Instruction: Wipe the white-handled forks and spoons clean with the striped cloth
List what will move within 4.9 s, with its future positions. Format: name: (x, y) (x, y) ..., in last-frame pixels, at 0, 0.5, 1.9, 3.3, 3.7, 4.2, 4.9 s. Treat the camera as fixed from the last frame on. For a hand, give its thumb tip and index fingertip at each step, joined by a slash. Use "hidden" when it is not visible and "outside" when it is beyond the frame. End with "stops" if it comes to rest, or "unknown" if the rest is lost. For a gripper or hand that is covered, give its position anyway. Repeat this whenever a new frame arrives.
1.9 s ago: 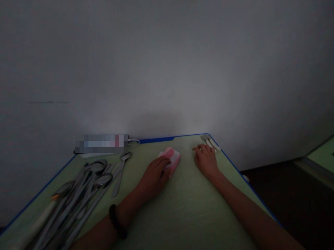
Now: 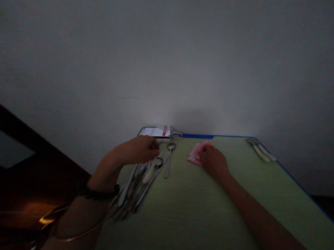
pink and white striped cloth: (198, 153) (207, 149) (209, 151) (210, 150) (221, 146) (207, 154) (207, 157)
white-handled fork: (151, 167) (196, 178) (201, 156) (210, 158) (211, 153) (211, 166) (211, 168)
left hand: (158, 153)/(156, 157) (197, 177)/(188, 168) (196, 161)/(198, 154) (204, 172)/(210, 168) (206, 170)/(208, 171) (209, 178)/(211, 176) (210, 178)/(208, 187)
right hand: (202, 152)/(205, 152) (211, 149)/(211, 148) (228, 142)/(220, 139) (219, 144)/(210, 149) (228, 140)/(215, 137) (212, 149)/(207, 149) (210, 152)/(207, 151)

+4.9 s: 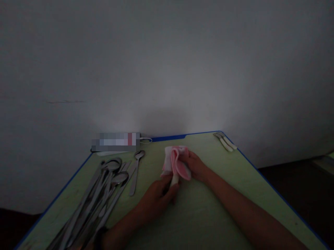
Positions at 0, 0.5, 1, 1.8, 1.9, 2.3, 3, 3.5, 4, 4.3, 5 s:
pink and white striped cloth: (176, 162) (176, 161) (178, 165) (181, 152) (179, 153) (177, 161) (179, 156) (178, 158) (178, 157) (173, 160) (178, 156)
white-handled fork: (175, 177) (175, 177) (175, 179) (173, 162) (174, 164) (175, 176) (177, 174) (174, 176) (171, 159) (175, 180) (181, 170)
left hand: (179, 185)/(178, 195) (178, 184)/(179, 191) (179, 186)/(179, 192) (173, 178)/(176, 186) (175, 179)/(176, 188) (178, 184)/(180, 187) (177, 182)/(181, 180) (173, 178)/(169, 179) (167, 173)/(165, 173) (175, 180)/(175, 178) (178, 186)/(174, 183)
right hand: (179, 156)/(176, 155) (184, 147)/(177, 153) (178, 160)/(175, 155) (192, 144)/(184, 141) (191, 145)/(183, 144) (179, 154)/(176, 154) (184, 146)/(179, 149) (182, 149)/(177, 152) stops

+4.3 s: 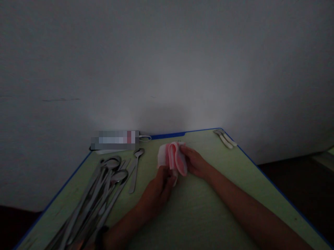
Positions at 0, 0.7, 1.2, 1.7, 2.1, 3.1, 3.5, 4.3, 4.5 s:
pink and white striped cloth: (173, 158) (177, 153) (179, 150) stops
white-handled fork: (175, 177) (181, 168) (180, 164) stops
left hand: (175, 177)/(174, 175) (178, 183)/(174, 181) (178, 180)/(179, 179) (175, 180)/(174, 180) (176, 180)/(175, 180) (176, 180)/(176, 181) (175, 180)/(176, 182) (175, 178)/(178, 182) (173, 176)/(176, 184)
right hand: (180, 148)/(175, 150) (182, 147)/(177, 148) (184, 144)/(180, 145) (185, 143)/(181, 145) (185, 144)/(180, 145) (186, 144)/(181, 143) (186, 144)/(180, 144) (187, 143)/(183, 141) (187, 143)/(183, 141)

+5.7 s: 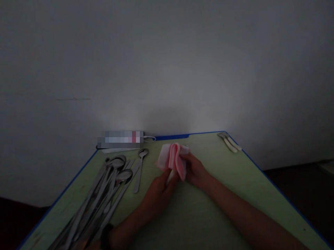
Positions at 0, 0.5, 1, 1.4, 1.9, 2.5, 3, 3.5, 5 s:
pink and white striped cloth: (174, 159) (175, 157) (176, 162) (175, 157) (178, 166) (178, 162) (177, 158) (182, 152) (182, 157)
white-handled fork: (172, 172) (172, 172) (174, 180) (174, 176) (177, 184) (177, 179) (173, 172) (176, 172) (180, 177)
left hand: (179, 175)/(181, 171) (179, 173)/(179, 181) (181, 184)/(177, 189) (180, 179)/(179, 186) (184, 185)/(180, 195) (182, 182)/(182, 186) (178, 174)/(182, 175) (179, 181)/(178, 168) (181, 188)/(182, 166)
right hand: (180, 155)/(178, 150) (189, 148)/(182, 148) (180, 157)/(178, 153) (189, 146)/(182, 144) (184, 151)/(180, 159) (182, 153)/(177, 157) (183, 151)/(179, 153) (188, 147)/(184, 148) (187, 149)/(180, 153)

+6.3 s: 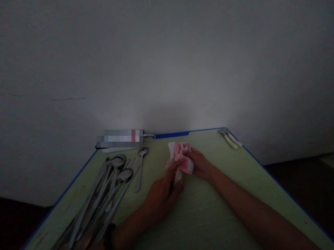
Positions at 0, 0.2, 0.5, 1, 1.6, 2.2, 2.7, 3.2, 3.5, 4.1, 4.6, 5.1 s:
pink and white striped cloth: (180, 157) (179, 156) (182, 152) (186, 147) (179, 153) (186, 146) (180, 152) (179, 156) (179, 157) (179, 156) (182, 151) (185, 149)
white-handled fork: (178, 174) (176, 174) (177, 170) (177, 164) (185, 174) (178, 158) (183, 172) (182, 172) (182, 174) (184, 175) (175, 163) (182, 162)
left hand: (180, 182)/(180, 162) (180, 181)/(181, 163) (178, 176)/(178, 159) (172, 172)/(177, 162) (188, 198)/(192, 188) (179, 180)/(184, 178) (185, 188)/(191, 186) (184, 186)/(190, 184) (186, 187)/(190, 186) (186, 190)/(192, 188) (173, 169)/(172, 164) (178, 172)/(181, 178)
right hand: (182, 152)/(179, 151) (181, 153)/(179, 147) (189, 142)/(182, 145) (194, 139)/(181, 141) (184, 148)/(180, 153) (195, 142)/(188, 140) (185, 145)/(180, 146) (181, 153)/(179, 152) (181, 155)/(180, 152) (181, 150)/(177, 151) (184, 148)/(182, 148) (188, 143)/(182, 144)

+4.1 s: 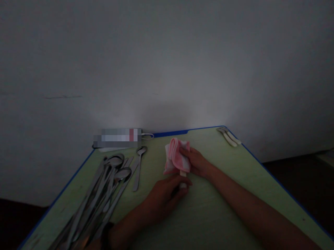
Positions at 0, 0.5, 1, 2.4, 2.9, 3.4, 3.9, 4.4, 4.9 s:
pink and white striped cloth: (177, 155) (180, 149) (184, 147) (182, 149) (181, 149) (181, 149) (182, 149) (178, 154) (181, 149)
white-handled fork: (183, 174) (174, 162) (181, 161) (181, 164) (181, 164) (181, 164) (181, 164) (177, 170) (181, 170)
left hand: (185, 189)/(191, 187) (172, 168)/(171, 163) (176, 171)/(180, 177) (178, 176)/(182, 180) (179, 176)/(183, 180) (179, 176)/(183, 180) (178, 177)/(182, 181) (179, 175)/(182, 179) (182, 180)/(184, 182)
right hand: (180, 149)/(176, 150) (183, 147)/(180, 146) (186, 142)/(181, 143) (185, 143)/(181, 144) (184, 143)/(181, 144) (184, 143)/(181, 145) (185, 143)/(181, 145) (181, 150)/(178, 147) (188, 143)/(181, 150)

